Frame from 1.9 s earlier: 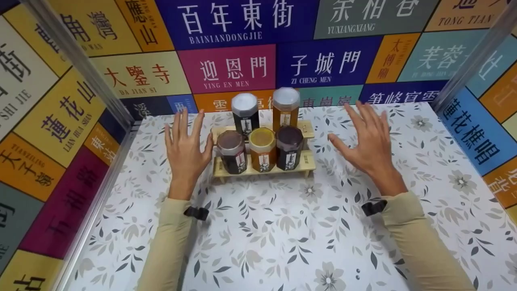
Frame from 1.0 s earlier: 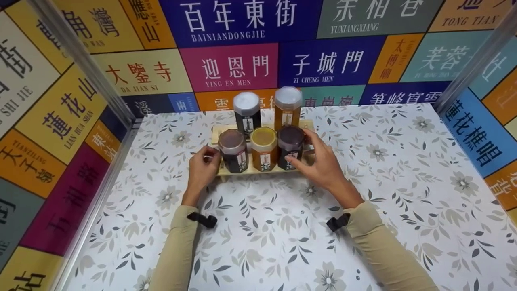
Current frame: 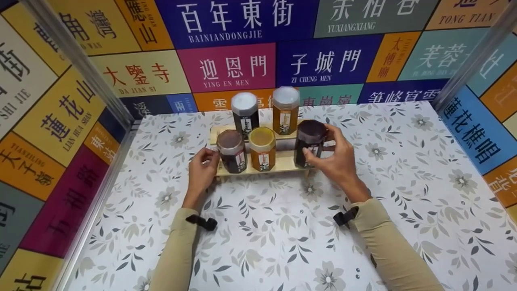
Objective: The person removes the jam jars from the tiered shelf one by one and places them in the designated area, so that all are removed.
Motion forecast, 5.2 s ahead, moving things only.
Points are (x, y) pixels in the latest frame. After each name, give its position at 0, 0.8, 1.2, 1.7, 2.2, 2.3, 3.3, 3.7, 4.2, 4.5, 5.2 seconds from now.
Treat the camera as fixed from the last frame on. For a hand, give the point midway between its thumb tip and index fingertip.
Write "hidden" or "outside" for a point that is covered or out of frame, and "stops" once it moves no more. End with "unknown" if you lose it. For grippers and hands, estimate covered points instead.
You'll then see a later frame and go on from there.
dark purple jam jar: (309, 143) (328, 138) (326, 134) (323, 125) stops
orange jam jar with yellow top: (263, 150) (263, 150) (263, 150) (263, 150) (263, 150) (263, 150) (263, 150) (261, 148) (267, 151) (283, 151) (331, 144)
right hand: (319, 134) (337, 129) (333, 128) (329, 120) (332, 120) (330, 120) (275, 141) (268, 142) (275, 145) (290, 146) (339, 140)

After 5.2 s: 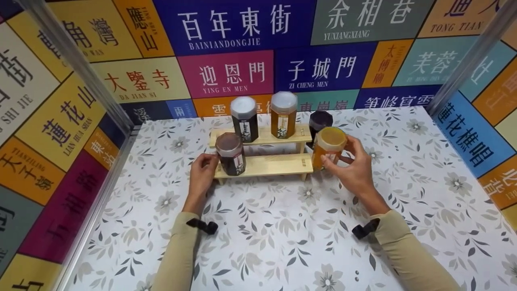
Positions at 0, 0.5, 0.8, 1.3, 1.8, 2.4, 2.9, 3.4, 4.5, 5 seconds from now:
orange jam jar with yellow top: (328, 148) (338, 148) (341, 141) (342, 131) stops
reddish-brown jam jar: (231, 154) (231, 154) (231, 154) (231, 154) (231, 154) (231, 154) (231, 154) (231, 154) (241, 157) (270, 157)
right hand: (336, 143) (345, 142) (349, 135) (349, 128) (348, 131) (329, 128) (271, 150) (243, 154) (250, 154) (278, 155)

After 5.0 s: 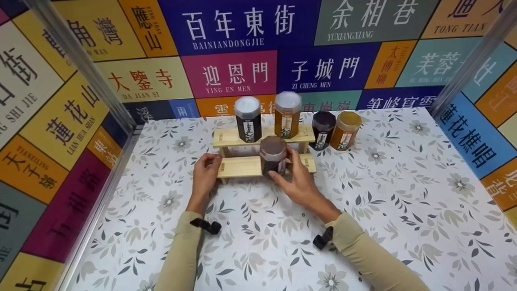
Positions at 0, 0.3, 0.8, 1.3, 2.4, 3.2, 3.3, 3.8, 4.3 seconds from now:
reddish-brown jam jar: (273, 157) (295, 155) (327, 148) (329, 151) (326, 148) stops
orange jam jar with white lid: (287, 115) (287, 115) (287, 115) (287, 115) (287, 115) (288, 115) (288, 115) (290, 124) (312, 135)
right hand: (281, 155) (303, 153) (334, 143) (336, 147) (337, 136) (295, 118) (294, 116) (295, 125) (317, 136)

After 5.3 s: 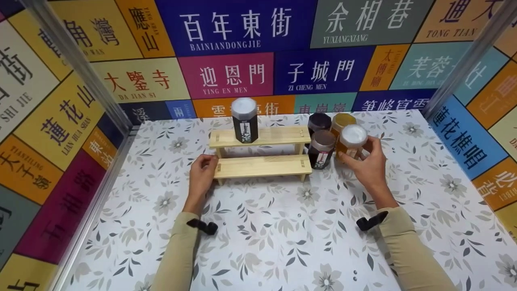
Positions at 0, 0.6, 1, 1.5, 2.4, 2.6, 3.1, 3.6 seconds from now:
black jam jar with white lid: (245, 120) (245, 120) (245, 120) (245, 120) (247, 120) (254, 123) (284, 129) (331, 125)
right hand: (356, 141) (353, 144) (352, 129) (295, 126) (250, 121) (257, 125) (285, 130) (331, 125)

